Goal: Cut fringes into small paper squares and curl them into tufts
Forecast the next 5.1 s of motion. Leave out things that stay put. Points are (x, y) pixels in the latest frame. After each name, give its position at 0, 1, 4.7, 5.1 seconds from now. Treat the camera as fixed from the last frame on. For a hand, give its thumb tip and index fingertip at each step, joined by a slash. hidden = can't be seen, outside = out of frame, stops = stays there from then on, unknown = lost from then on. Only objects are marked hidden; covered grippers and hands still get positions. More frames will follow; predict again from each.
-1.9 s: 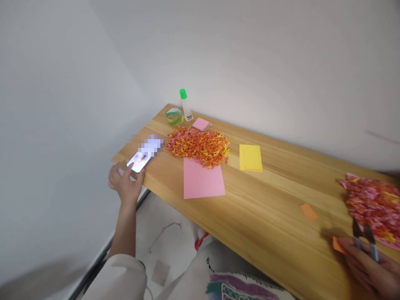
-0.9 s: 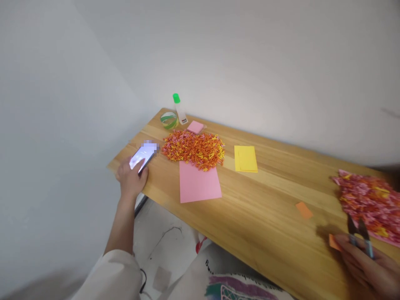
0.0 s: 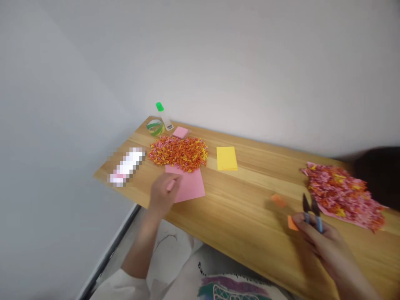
blue-handled thread snips: (312, 215) (367, 234) (308, 211) (307, 210)
small orange paper square: (292, 223) (328, 231) (290, 212) (289, 212)
left hand: (180, 179)/(182, 180) (322, 226)/(316, 235) (132, 170)/(133, 166) (130, 170)/(130, 165)
right hand: (289, 214)/(295, 222) (363, 239)/(328, 234) (288, 219)/(293, 216) (287, 219)/(294, 216)

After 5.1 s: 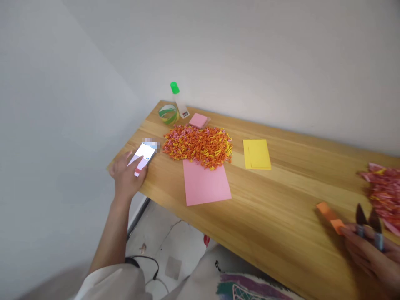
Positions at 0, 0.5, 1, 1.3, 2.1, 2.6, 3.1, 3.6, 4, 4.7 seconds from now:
blue-handled thread snips: (369, 228) (377, 239) outside outside outside outside outside outside (383, 258) outside
small orange paper square: (338, 226) (341, 232) (374, 263) (395, 275) (372, 270) (375, 271) outside outside outside outside
left hand: (144, 165)/(143, 159) (205, 187)/(208, 183) (363, 261)/(356, 256) outside/(391, 287) (365, 265)/(369, 284) (364, 263)/(368, 281) outside outside outside outside
right hand: (337, 235)/(345, 231) (340, 235)/(341, 237) (390, 275)/(374, 269) outside/(388, 281) (386, 279)/(368, 276) (393, 282)/(376, 282) outside outside/(383, 253) (385, 269)/(374, 245) outside

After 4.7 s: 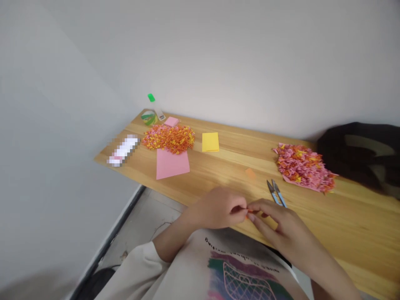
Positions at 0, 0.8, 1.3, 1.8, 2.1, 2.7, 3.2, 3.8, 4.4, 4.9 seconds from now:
small orange paper square: (249, 211) (291, 176) (342, 175) (355, 182) (360, 185) (360, 196) (349, 183) (345, 180) (342, 182) (340, 183)
left hand: (245, 213)/(238, 219) (281, 196)/(275, 186) (368, 207)/(324, 183) (388, 211)/(349, 189) (393, 216)/(359, 190) (395, 218)/(360, 209) (364, 196)/(355, 195) (345, 187)/(349, 192) (345, 186)/(339, 189) (350, 187)/(340, 189)
right hand: (249, 213)/(244, 216) (295, 169)/(290, 180) (346, 165)/(348, 178) (360, 176)/(374, 183) (365, 186)/(374, 185) (359, 194)/(370, 195) (360, 185)/(358, 181) (367, 178)/(356, 179) (353, 192)/(341, 183) (357, 191)/(341, 183)

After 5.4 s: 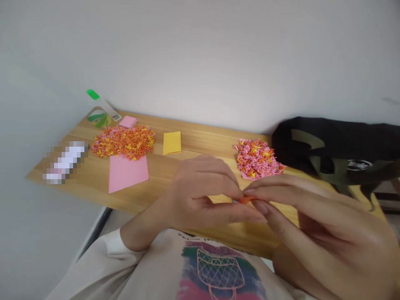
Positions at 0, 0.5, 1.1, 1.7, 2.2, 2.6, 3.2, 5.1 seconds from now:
small orange paper square: (247, 199) (250, 193) (254, 200) (252, 200) (254, 199) (252, 201) (252, 203) (230, 188)
left hand: (271, 219)/(242, 207) (267, 199)/(250, 202) (269, 222)/(247, 218) (258, 211)/(250, 213) (257, 207)/(249, 213) (260, 216)/(247, 213) (254, 209)/(250, 213) unknown
right hand: (265, 198)/(250, 200) (263, 197)/(250, 195) (265, 197)/(260, 206) (266, 198)/(256, 203) (267, 197)/(258, 202) (266, 199)/(260, 205) (266, 201)/(258, 206) (248, 189)/(230, 191)

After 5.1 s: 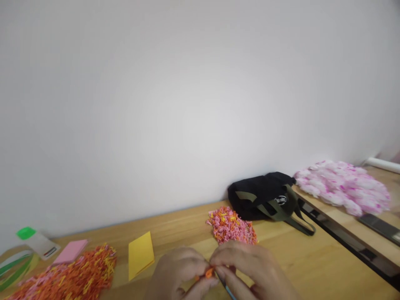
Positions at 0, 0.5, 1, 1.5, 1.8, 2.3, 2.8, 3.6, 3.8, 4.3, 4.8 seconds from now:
right hand: (220, 265)/(210, 276) (225, 269)/(212, 275) (225, 268)/(213, 273) (225, 267)/(214, 267) (225, 267)/(215, 268) (225, 265)/(215, 268) (227, 266)/(216, 269) (226, 268)/(216, 271) (226, 269)/(216, 272) (227, 269)/(214, 271) (223, 272)/(215, 277)

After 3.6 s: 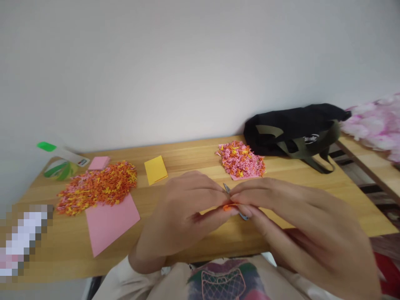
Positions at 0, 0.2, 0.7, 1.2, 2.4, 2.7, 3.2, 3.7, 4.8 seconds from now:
small orange paper square: (230, 207) (230, 208) (229, 208) (228, 211) (239, 191) (237, 192) (235, 186) (235, 188) (237, 197)
left hand: (238, 204)/(234, 214) (241, 207)/(232, 218) (239, 203)/(236, 211) (243, 211)/(227, 218) (245, 205)/(240, 206) (243, 202)/(237, 203) (232, 191)/(236, 195) (233, 195)/(243, 192) (238, 203)/(245, 202)
right hand: (251, 205)/(235, 207) (250, 206)/(235, 207) (252, 206)/(234, 206) (245, 208)/(233, 211) (243, 193)/(237, 193) (241, 194)/(235, 194) (241, 194)/(236, 185) (244, 195)/(233, 188) (250, 196)/(231, 200)

